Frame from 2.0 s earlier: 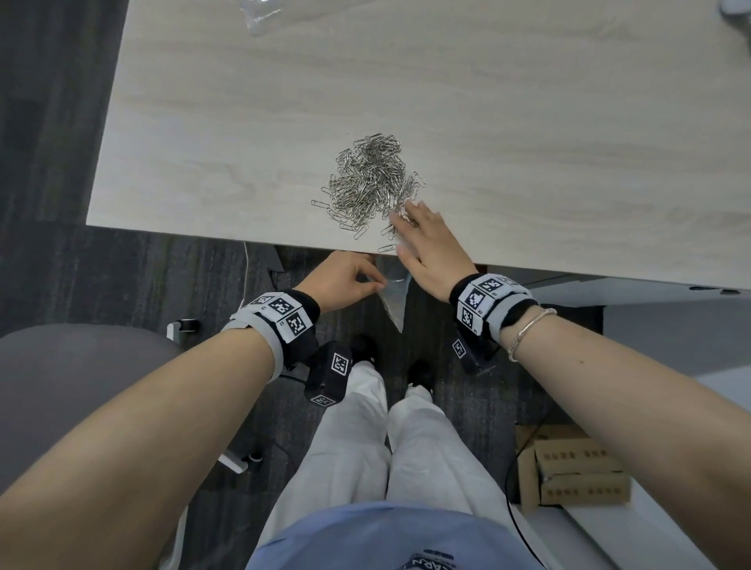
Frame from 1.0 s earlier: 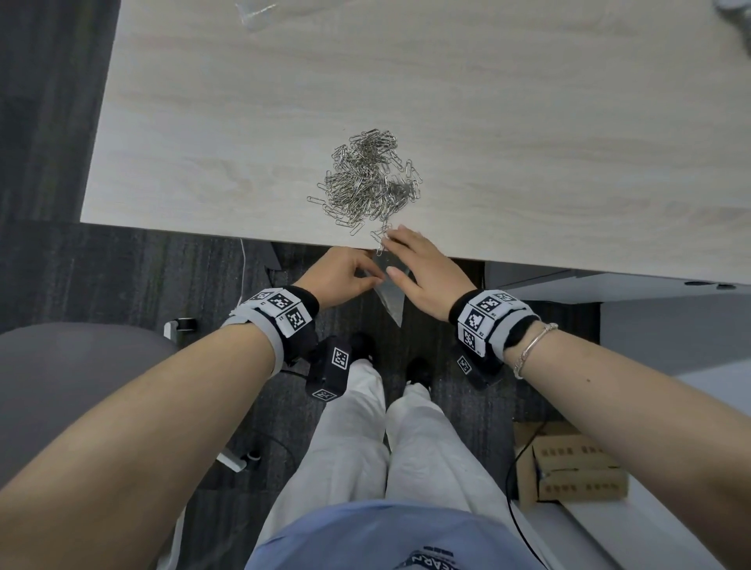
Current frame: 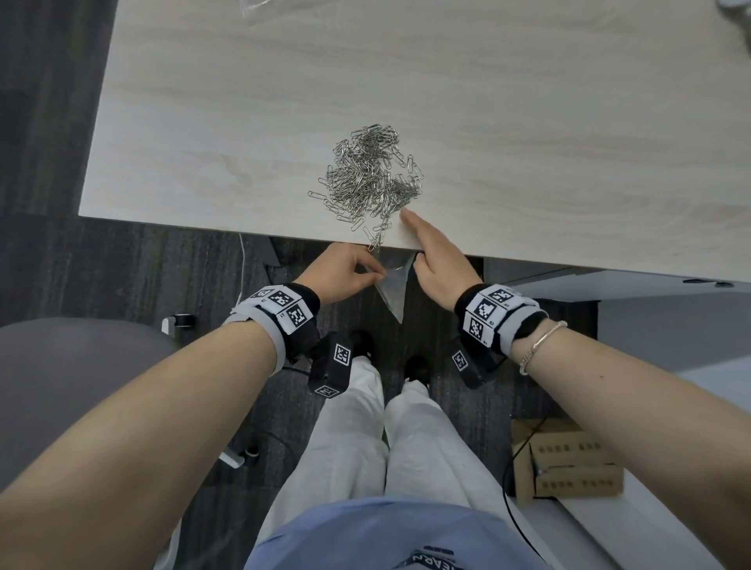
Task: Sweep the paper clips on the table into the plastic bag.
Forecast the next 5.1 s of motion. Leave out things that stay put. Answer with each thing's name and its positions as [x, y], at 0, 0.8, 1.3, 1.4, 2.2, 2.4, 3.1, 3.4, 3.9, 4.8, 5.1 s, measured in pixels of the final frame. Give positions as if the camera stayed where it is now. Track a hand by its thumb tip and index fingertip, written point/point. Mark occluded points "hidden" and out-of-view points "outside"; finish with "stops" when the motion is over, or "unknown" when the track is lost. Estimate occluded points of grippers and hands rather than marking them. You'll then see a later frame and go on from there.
small clear plastic bag: [394, 282] [395, 281] [397, 281] [396, 281] [394, 283] [394, 280] [386, 284] [374, 284] [381, 280] stops
left hand: [382, 275]/[384, 274] [382, 276]/[384, 275] [386, 277]/[388, 275] [386, 276]/[387, 274] [381, 277]/[383, 274] [382, 276]/[383, 274] [374, 279]/[376, 278] stops
right hand: [420, 255]/[406, 211] [425, 253]/[395, 211] [427, 234]/[395, 195] [424, 243]/[391, 206] [421, 270]/[385, 232] [437, 251]/[411, 207] [404, 254]/[370, 207] [395, 256]/[356, 209] [407, 264]/[371, 222] [419, 257]/[393, 211] [407, 265]/[379, 226]

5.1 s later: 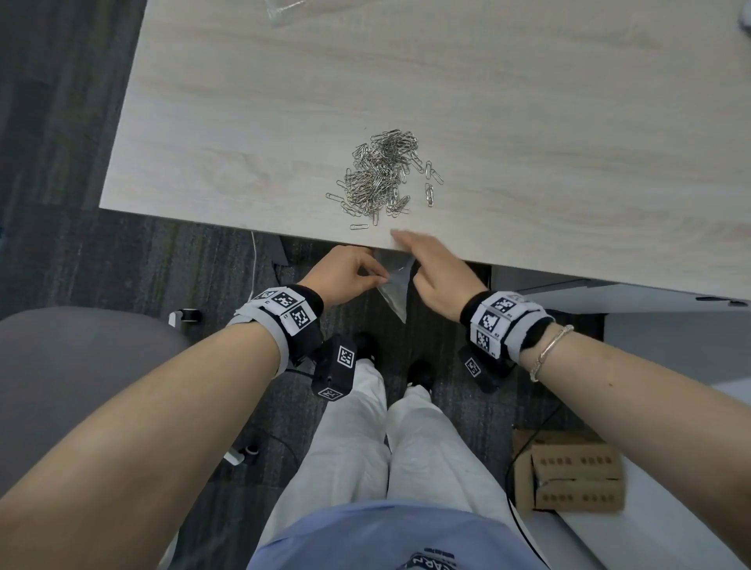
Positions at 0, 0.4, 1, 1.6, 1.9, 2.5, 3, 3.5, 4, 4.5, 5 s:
pile of silver paper clips: [379, 175] [378, 176] [387, 179] [368, 191] [378, 191] [378, 192] [378, 191] [377, 191] [370, 191] [379, 195] [376, 195]
right hand: [422, 270]/[396, 231] [413, 186]/[429, 155] [408, 156]/[420, 127] [387, 185]/[381, 158] [448, 227]/[438, 186] [424, 258]/[403, 223] [421, 272]/[390, 241] [429, 254]/[401, 237] [411, 196]/[392, 146] [440, 242]/[427, 190] [425, 277]/[411, 220]

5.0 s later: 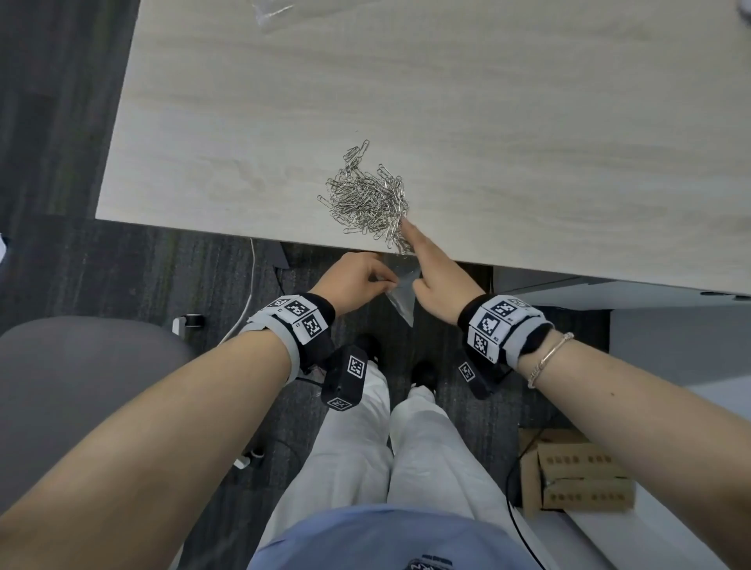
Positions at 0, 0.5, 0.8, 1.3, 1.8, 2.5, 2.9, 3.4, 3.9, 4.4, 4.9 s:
small clear plastic bag: [401, 291] [398, 293] [399, 291] [393, 286] [390, 289] [386, 293] [386, 288] [388, 286] [395, 290] stops
left hand: [395, 284]/[397, 283] [394, 284]/[396, 282] [391, 284]/[393, 281] [383, 286]/[387, 285] [380, 287]/[383, 285] [379, 286]/[384, 283] [379, 285]/[383, 284] [380, 285]/[382, 285] [387, 287]/[390, 287] stops
right hand: [419, 279]/[404, 223] [418, 266]/[396, 210] [422, 286]/[394, 234] [422, 266]/[395, 222] [413, 281]/[382, 243] [387, 285]/[376, 238] [413, 249]/[389, 202] [346, 169]/[341, 154] [407, 210]/[403, 186] [413, 221]/[415, 189] [411, 252]/[410, 216]

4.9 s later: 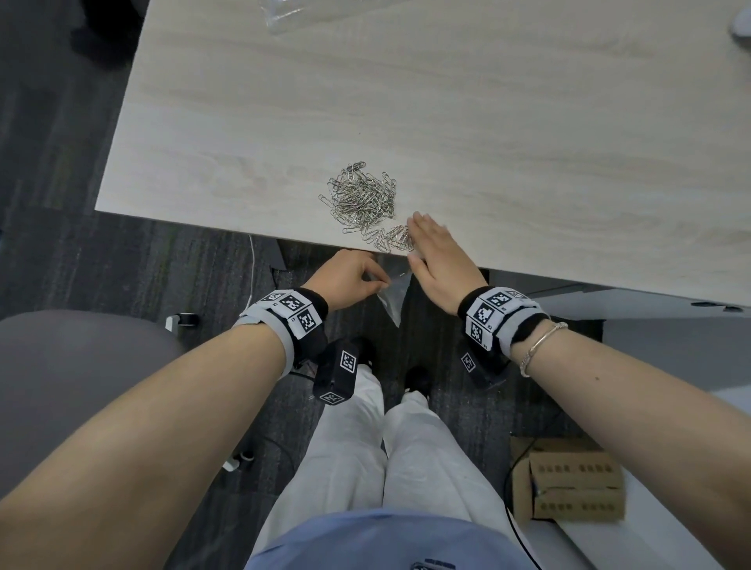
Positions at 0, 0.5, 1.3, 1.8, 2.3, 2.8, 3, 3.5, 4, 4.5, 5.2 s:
small clear plastic bag: [394, 290] [387, 291] [376, 292] [375, 297] [375, 285] [382, 285] [385, 281] [380, 285] [375, 286] [369, 283] [368, 285]
left hand: [386, 285]/[388, 283] [381, 287]/[383, 284] [372, 284]/[375, 283] [368, 283]/[373, 282] [364, 282]/[367, 280] [373, 282]/[377, 279] [374, 283]/[376, 280] [372, 283]/[375, 281] [369, 282]/[372, 280] [362, 282]/[365, 281] [359, 281]/[362, 279]
right hand: [411, 253]/[410, 218] [402, 278]/[398, 240] [387, 275]/[376, 244] [373, 266]/[361, 241] [405, 224]/[388, 194] [417, 234]/[390, 190] [418, 257]/[387, 213] [407, 274]/[379, 228] [406, 278]/[375, 237] [393, 265]/[359, 231] [404, 246]/[378, 204]

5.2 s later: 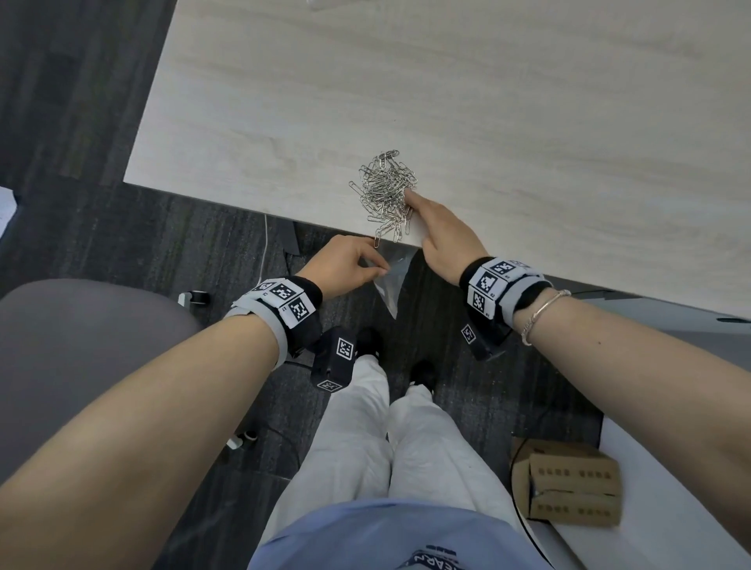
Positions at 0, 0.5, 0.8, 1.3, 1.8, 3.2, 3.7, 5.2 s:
pile of silver paper clips: [386, 193] [385, 189] [385, 187] [384, 186] [383, 184] [385, 181] stops
small clear plastic bag: [393, 276] [388, 280] [389, 275] [383, 282] [378, 275] [379, 275] [376, 272] [384, 271]
left hand: [384, 271]/[387, 269] [381, 271]/[385, 270] [379, 268]/[382, 266] [373, 271]/[378, 270] [372, 268]/[376, 265] [371, 269]/[375, 266] [369, 267]/[372, 265] [376, 268]/[378, 264]
right hand: [433, 239]/[410, 194] [410, 274]/[382, 233] [418, 249]/[388, 205] [404, 277]/[374, 234] [416, 231]/[396, 186] [401, 229]/[371, 187] [412, 247]/[378, 206] [417, 244]/[389, 202]

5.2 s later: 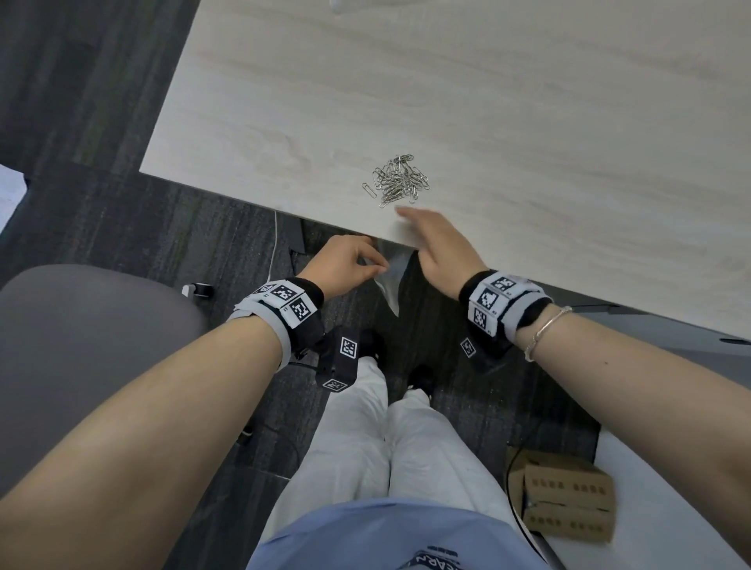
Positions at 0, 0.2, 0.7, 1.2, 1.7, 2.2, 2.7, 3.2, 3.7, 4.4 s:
pile of silver paper clips: [399, 180] [394, 179] [374, 202] [386, 207] [398, 213] [394, 214] [387, 223] [380, 234] [395, 236] [384, 239]
small clear plastic bag: [393, 274] [386, 274] [380, 273] [377, 277] [391, 274] [396, 275] [387, 276] [386, 278] [399, 279] [394, 284]
right hand: [428, 248]/[401, 206] [413, 189]/[412, 150] [385, 216]/[376, 187] [374, 224]/[360, 205] [442, 232]/[430, 191] [422, 228]/[411, 187] [405, 232]/[382, 200] [406, 244]/[378, 216] [441, 246]/[427, 198] [420, 289]/[403, 237]

